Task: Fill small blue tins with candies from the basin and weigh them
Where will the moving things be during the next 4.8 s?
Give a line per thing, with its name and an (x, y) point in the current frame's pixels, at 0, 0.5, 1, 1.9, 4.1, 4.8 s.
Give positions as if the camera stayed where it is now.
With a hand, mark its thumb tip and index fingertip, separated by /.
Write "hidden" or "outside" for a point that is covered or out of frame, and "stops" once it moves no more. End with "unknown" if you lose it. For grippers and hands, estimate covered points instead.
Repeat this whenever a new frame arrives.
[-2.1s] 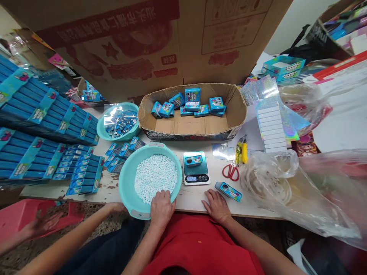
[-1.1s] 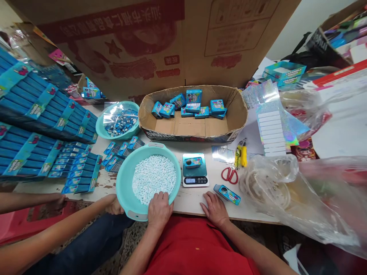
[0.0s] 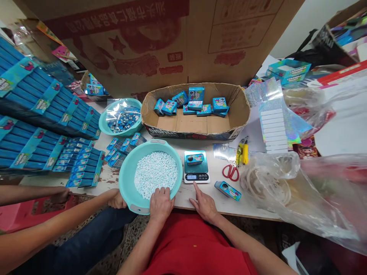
small digital scale: (196, 167) (196, 167) (196, 167) (196, 167) (197, 176) (184, 168)
left hand: (171, 194)/(168, 193) (172, 194)/(168, 193) (171, 194)/(168, 192) (170, 194)/(168, 192) (185, 171)/(178, 169) unknown
right hand: (192, 197)/(193, 181) (191, 197)/(192, 181) (192, 199)/(192, 191) (192, 199)/(194, 200) (203, 160)/(203, 167) (197, 156)/(183, 163)

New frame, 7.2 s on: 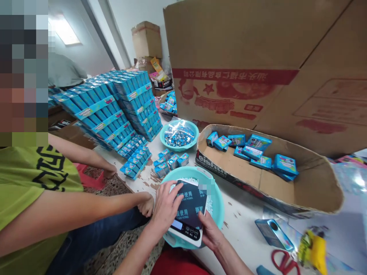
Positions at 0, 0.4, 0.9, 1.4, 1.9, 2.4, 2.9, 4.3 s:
small digital scale: (188, 212) (196, 223) (200, 228) (204, 218) (203, 222) (203, 226) (206, 229) (211, 229)
left hand: (180, 194)/(183, 184) (206, 201)/(209, 198) (212, 204)/(213, 205) (213, 236)/(216, 231) (214, 241)/(215, 239) (195, 219)/(201, 216) (190, 232)/(190, 204) (194, 212)/(197, 200)
right hand: (198, 212)/(189, 199) (203, 226)/(192, 208) (217, 219)/(200, 211) (226, 207)/(204, 206) (226, 211)/(204, 214) (222, 209)/(199, 207) (227, 209)/(202, 210) (235, 236)/(218, 224)

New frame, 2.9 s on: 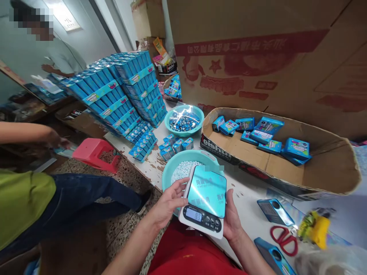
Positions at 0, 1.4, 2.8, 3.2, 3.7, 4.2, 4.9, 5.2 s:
small digital scale: (205, 201) (210, 201) (201, 201) (199, 203) (195, 204) (205, 191) (207, 195) (208, 193)
left hand: (190, 201)/(191, 179) (194, 185)/(197, 174) (192, 183)/(200, 172) (209, 193)/(212, 180) (215, 195)/(219, 185) (214, 208)/(215, 200) (217, 206)/(218, 202) (216, 207)/(217, 204)
right hand: (227, 186)/(203, 186) (233, 209)/(218, 199) (221, 196)/(203, 189) (218, 196)/(204, 190) (219, 195)/(204, 189) (229, 182)/(207, 180) stops

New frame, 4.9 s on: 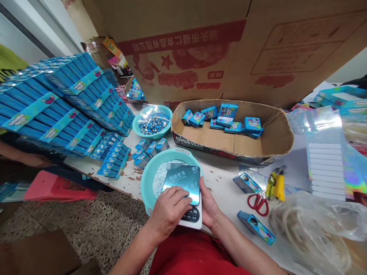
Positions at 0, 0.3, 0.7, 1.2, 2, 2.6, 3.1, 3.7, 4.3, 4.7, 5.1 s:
small digital scale: (182, 196) (182, 193) (184, 193) (183, 192) (182, 195) (183, 197) (182, 199) (179, 203) (181, 201) (183, 200) (184, 200)
left hand: (192, 204)/(192, 199) (191, 206)/(193, 201) (191, 200)/(193, 197) (190, 202)/(190, 199) (185, 200)/(183, 205) (186, 202)/(184, 204) (184, 198)/(184, 202) (179, 200)/(180, 203) (168, 203)/(166, 189) (163, 211)/(162, 184) (165, 213)/(164, 184)
right hand: (198, 176)/(181, 184) (199, 175)/(182, 182) (200, 172)/(183, 179) (197, 171)/(181, 180) (194, 175)/(180, 181) (192, 177)/(179, 181) (192, 176)/(178, 183) (189, 181)/(175, 186) (192, 179)/(176, 186) (199, 182)/(185, 189) (199, 181)/(187, 188)

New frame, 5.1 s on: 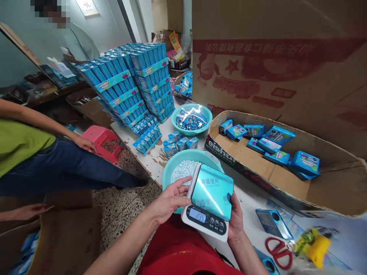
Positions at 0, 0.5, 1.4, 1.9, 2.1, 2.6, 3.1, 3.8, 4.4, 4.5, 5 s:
small digital scale: (209, 201) (208, 203) (159, 181) (151, 174) (155, 173) (161, 176) (167, 181) (184, 188) (190, 194) stops
left hand: (194, 203)/(193, 178) (193, 203)/(192, 179) (150, 176)/(152, 173) (142, 174)/(144, 170) (147, 172)/(148, 168) (155, 173)/(156, 169) (160, 176)/(160, 175) (180, 191)/(177, 170) (185, 195)/(184, 180) stops
right hand: (229, 191)/(212, 192) (228, 193)/(210, 193) (184, 168)/(176, 167) (161, 193)/(156, 182) (161, 190)/(156, 179) (163, 180)/(162, 178) (167, 175)/(166, 175) (194, 180)/(188, 176) (201, 188)/(191, 184) (202, 188)/(192, 184) (205, 186)/(189, 185)

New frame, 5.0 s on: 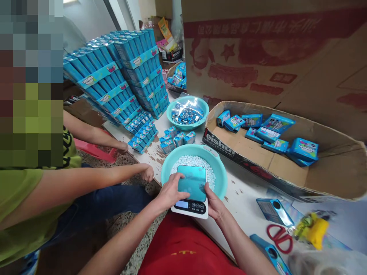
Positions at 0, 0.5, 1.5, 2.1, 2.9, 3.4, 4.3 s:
small digital scale: (191, 191) (193, 188) (194, 187) (192, 187) (192, 187) (193, 186) (194, 180)
left hand: (187, 194)/(184, 178) (200, 199)/(196, 179) (198, 190)/(195, 182) (203, 194)/(199, 193) (203, 194)/(199, 193) (202, 191)/(199, 193) (166, 179)/(169, 180)
right hand: (205, 181)/(189, 182) (209, 180)/(188, 181) (207, 178)/(192, 177) (206, 176)/(191, 178) (206, 177)/(191, 181) (207, 177)/(192, 179) (212, 175)/(195, 174)

